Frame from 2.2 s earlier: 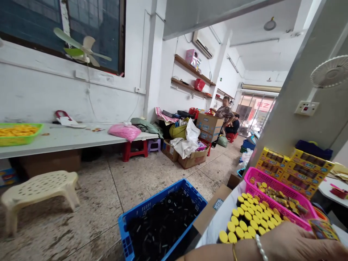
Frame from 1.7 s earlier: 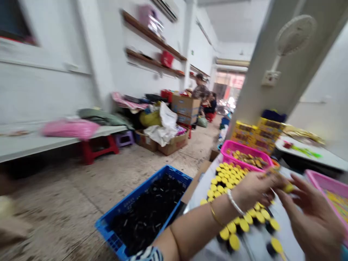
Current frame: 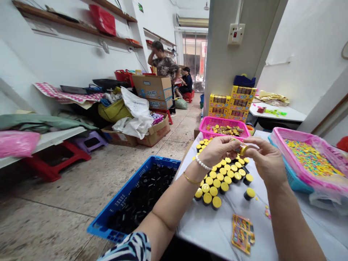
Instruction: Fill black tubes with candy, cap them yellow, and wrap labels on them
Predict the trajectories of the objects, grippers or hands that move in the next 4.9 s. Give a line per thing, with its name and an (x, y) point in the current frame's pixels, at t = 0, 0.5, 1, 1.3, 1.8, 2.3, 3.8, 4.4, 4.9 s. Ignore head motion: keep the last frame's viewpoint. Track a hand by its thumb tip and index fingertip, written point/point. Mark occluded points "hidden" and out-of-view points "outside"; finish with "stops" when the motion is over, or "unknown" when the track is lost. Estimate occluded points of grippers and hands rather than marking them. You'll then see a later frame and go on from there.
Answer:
black tube with yellow cap and label: (240, 150) (227, 165) (232, 127) hidden hidden hidden hidden hidden hidden
yellow printed label sleeve: hidden hidden hidden hidden hidden (239, 232) (213, 236) (202, 235) (198, 234)
stack of yellow printed labels: (243, 233) (243, 233) (243, 233) (243, 233) (250, 230) (246, 226) (231, 226) stops
left hand: (241, 141)/(241, 147) (220, 155)/(225, 157) (171, 228)/(176, 226) (175, 237)/(180, 237) (247, 232)/(247, 233) (237, 238)/(238, 227) (192, 235)/(193, 233) (191, 238)/(196, 231) (190, 236)/(189, 234)
right hand: (243, 149)/(245, 144) (228, 171)/(227, 163) (237, 131)/(241, 125) (246, 182)/(251, 183) (246, 191)/(251, 191) (240, 197)/(243, 192) (216, 232)/(213, 249) (211, 236)/(208, 249) (205, 239)/(202, 245)

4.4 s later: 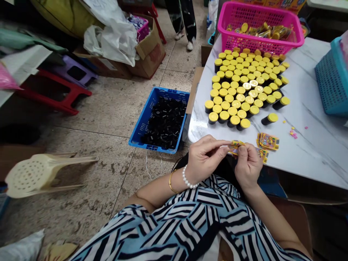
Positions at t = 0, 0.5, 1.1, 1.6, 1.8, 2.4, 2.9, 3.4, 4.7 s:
black tube with yellow cap: (270, 119) (270, 119) (270, 119) (270, 119) (270, 118) (244, 142) (241, 144) (242, 146) (228, 147)
yellow printed label sleeve: (235, 146) (230, 146) (224, 144) (217, 142) (220, 140) (229, 139) (229, 140) (231, 142) (226, 146)
left hand: (228, 149)/(231, 144) (225, 147)/(223, 146) (223, 149)/(222, 144) (216, 142)/(215, 142) (219, 139)/(218, 138) (228, 136)/(226, 139) (228, 136)/(226, 140) (228, 139)/(226, 143) (233, 152)/(234, 144)
right hand: (241, 147)/(236, 155) (235, 149)/(232, 152) (227, 149)/(224, 151) (231, 138)/(232, 136) (261, 119)/(265, 112) (246, 142)/(244, 134) (236, 146)/(242, 138) (238, 149)/(244, 139) (234, 150)/(235, 146)

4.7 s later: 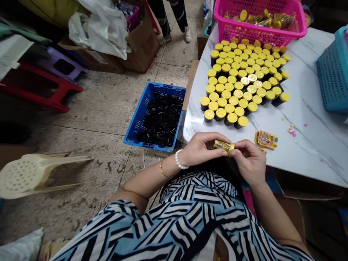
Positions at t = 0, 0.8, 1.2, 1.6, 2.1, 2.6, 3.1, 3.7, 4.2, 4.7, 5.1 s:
black tube with yellow cap: (226, 146) (232, 136) (297, 2) hidden hidden hidden hidden hidden hidden hidden hidden
black tube with yellow cap: (209, 116) (209, 116) (209, 116) (209, 116) (211, 133) (222, 128) stops
yellow printed label sleeve: (223, 146) (230, 136) (293, 4) hidden hidden hidden hidden hidden hidden hidden hidden
yellow printed label sleeve: (259, 153) (259, 153) (259, 153) (259, 153) (257, 158) (260, 160) (230, 152) (224, 157) (222, 152) (217, 149) (213, 152)
left hand: (230, 153)/(232, 144) (231, 138)/(230, 136) (220, 143)/(220, 143) (208, 126)/(201, 116) (219, 136)/(214, 127) (228, 159)/(225, 153) (232, 154)/(224, 156) (218, 156)/(218, 152) (218, 154)/(213, 150) (214, 153)/(211, 148) (211, 155)/(205, 150)
right hand: (231, 150)/(233, 146) (239, 141)/(236, 131) outside/(309, 22) (273, 139)/(275, 134) (255, 158)/(263, 150) (261, 166)/(261, 160) (240, 162)/(235, 156) (228, 158)/(224, 161) (226, 155)/(222, 159) (221, 154)/(219, 159) (218, 155)/(216, 160)

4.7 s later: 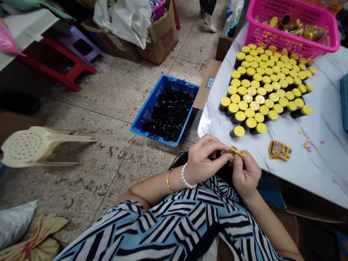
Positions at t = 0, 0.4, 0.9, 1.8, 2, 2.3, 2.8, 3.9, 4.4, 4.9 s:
black tube with yellow cap: (238, 132) (238, 132) (238, 132) (238, 132) (234, 131) (238, 134) (242, 146) (231, 150) (236, 155) (232, 159)
yellow printed label sleeve: (236, 152) (232, 154) (218, 154) (218, 144) (215, 143) (216, 141) (224, 145) (227, 150) (233, 155) (229, 158)
left hand: (232, 156)/(230, 150) (227, 157)/(222, 151) (219, 159)/(215, 153) (217, 143)/(214, 143) (215, 140)/(209, 144) (216, 138)/(213, 140) (224, 141)/(221, 141) (233, 160)/(235, 143) (236, 164)/(238, 152) (234, 166)/(239, 157)
right hand: (235, 157)/(232, 163) (231, 158)/(229, 163) (222, 158)/(220, 162) (229, 141)/(239, 143) (231, 134)/(242, 134) (233, 135)/(239, 129) (250, 147)/(247, 139) (235, 158)/(239, 148) (237, 166)/(246, 155) (236, 166)/(241, 158)

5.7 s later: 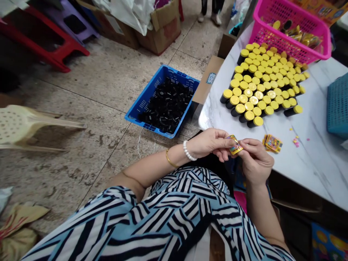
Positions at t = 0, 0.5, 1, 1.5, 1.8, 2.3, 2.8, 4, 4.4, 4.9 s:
black tube with yellow cap: (234, 146) (239, 141) outside hidden hidden hidden hidden hidden hidden hidden
yellow printed label sleeve: (234, 146) (239, 141) outside hidden hidden hidden hidden hidden hidden hidden
yellow printed label sleeve: hidden hidden hidden (267, 139) (266, 144) (257, 142) (243, 138) (240, 143) (236, 138) (228, 136)
left hand: (240, 143)/(233, 147) (242, 130)/(236, 144) (229, 133)/(230, 134) (244, 152)/(240, 152) (244, 141)/(238, 142) (241, 141)/(236, 140) (239, 138)/(232, 145) (231, 142)/(230, 144) (227, 140)/(230, 140) (224, 137)/(223, 139)
right hand: (238, 150)/(241, 145) (234, 149)/(240, 135) outside/(342, 29) (273, 141)/(272, 141) (270, 142)/(273, 139) (242, 143)/(242, 135) (243, 137)/(240, 142) (244, 138)/(239, 141) (237, 136)/(235, 141) (228, 140)/(230, 137)

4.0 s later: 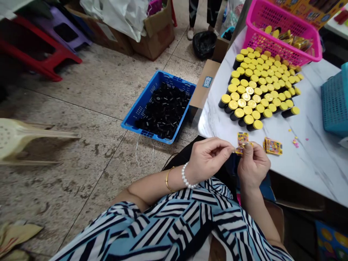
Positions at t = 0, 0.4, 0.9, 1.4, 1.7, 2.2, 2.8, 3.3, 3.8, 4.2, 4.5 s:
black tube with yellow cap: (256, 125) (256, 125) (256, 125) (256, 125) (256, 125) (256, 125) (258, 137) (248, 134) (240, 139) (231, 144) (230, 142)
yellow printed label sleeve: (242, 149) (238, 144) (230, 142) (226, 140) (225, 139) (222, 149) (237, 127) (238, 128) (235, 138) (228, 143) (228, 140)
left hand: (233, 149)/(233, 151) (229, 147)/(232, 146) (226, 144)/(224, 145) (227, 142)/(226, 142) (224, 139)/(221, 140) (228, 146)/(220, 148) (237, 124)/(232, 126) (242, 123)/(233, 126) (241, 148)/(241, 129) (238, 149)/(237, 140) (235, 149)/(235, 142)
right hand: (246, 144)/(240, 146) (238, 142)/(236, 146) (230, 145)/(231, 142) (230, 144)/(229, 143) (228, 143)/(228, 142) (258, 128)/(264, 127) (263, 141)/(268, 131) (250, 139)/(256, 131) (244, 151)/(254, 140) (235, 155)/(241, 143) (232, 151)/(236, 143)

